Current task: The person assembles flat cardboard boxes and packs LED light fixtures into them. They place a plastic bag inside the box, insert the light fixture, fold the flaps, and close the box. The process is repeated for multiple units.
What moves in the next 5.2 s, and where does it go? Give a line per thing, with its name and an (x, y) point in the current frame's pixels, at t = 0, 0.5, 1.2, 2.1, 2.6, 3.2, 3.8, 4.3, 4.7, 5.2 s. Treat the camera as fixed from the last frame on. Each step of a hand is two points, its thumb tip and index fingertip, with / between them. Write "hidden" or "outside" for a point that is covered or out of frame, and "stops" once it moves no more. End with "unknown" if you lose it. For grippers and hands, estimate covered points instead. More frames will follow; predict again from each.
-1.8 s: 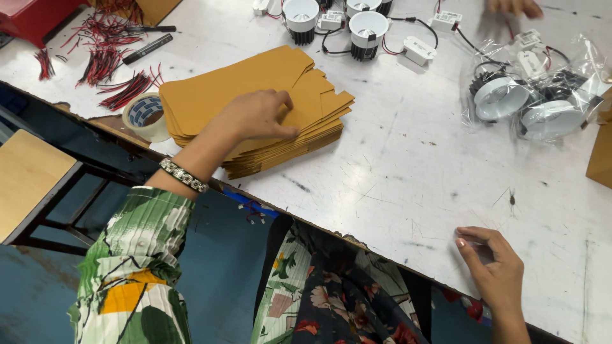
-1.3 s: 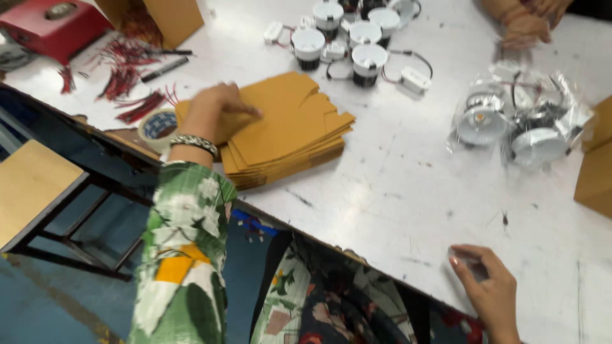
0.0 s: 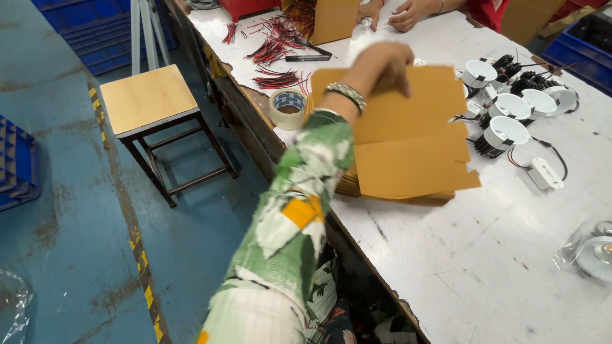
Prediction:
brown cardboard box: (402, 129) (483, 290) (448, 312) (410, 335) (407, 331) (404, 337) outside outside (392, 340) outside
left hand: (406, 94)/(402, 67) (421, 263)/(411, 225) (393, 249)/(379, 203) (381, 337)/(389, 324) outside/(383, 320) (328, 248)/(354, 210) (403, 342)/(406, 319) (358, 343)/(370, 332) (357, 296)/(372, 271) (364, 322)/(360, 311)

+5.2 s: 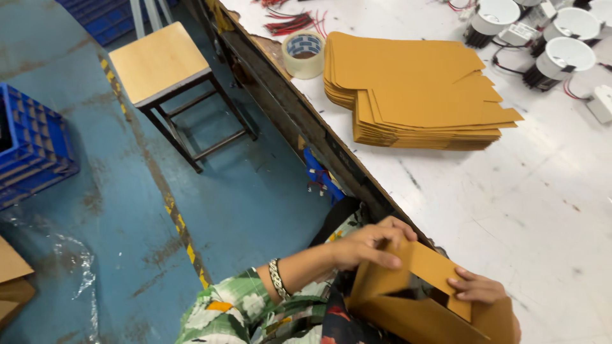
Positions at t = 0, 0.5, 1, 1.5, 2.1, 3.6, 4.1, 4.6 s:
brown cardboard box: (428, 296) (403, 276) (402, 285) (397, 294) (399, 294) (392, 250) (391, 257) (397, 251)
left hand: (395, 265)/(389, 256) (359, 240)/(387, 218) (380, 273)/(388, 231) (388, 291)/(393, 246) (355, 317)/(393, 241) (367, 278)/(378, 242) (367, 287)/(372, 251) (370, 281)/(374, 243)
right hand: (468, 312)/(461, 293) (422, 331)/(427, 282) (460, 302)/(421, 286) (404, 301)/(430, 282) (402, 296)/(427, 266) (380, 292)/(398, 256) (382, 301)/(392, 267) (385, 298)/(397, 262)

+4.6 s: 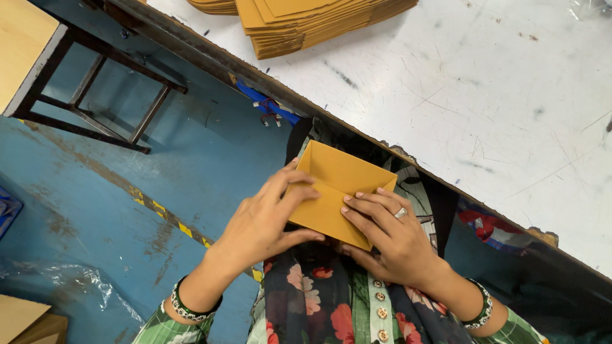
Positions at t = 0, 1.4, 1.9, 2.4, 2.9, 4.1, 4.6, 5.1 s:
brown cardboard box: (342, 196) (339, 199) (551, 134) (490, 93) (494, 89) (521, 98) (491, 80) (484, 74)
left hand: (321, 239)/(314, 197) (315, 251)/(320, 167) (392, 217)/(409, 181) (425, 120)/(418, 71) (434, 105)/(427, 65) (508, 227)/(512, 164) (427, 188)/(450, 107) (446, 158)/(475, 89)
right hand: (342, 249)/(344, 210) (411, 189)/(367, 159) outside (490, 119)/(488, 97) (516, 119)/(514, 96) (533, 149)/(601, 88) (480, 142)/(577, 95) (505, 145)/(559, 73)

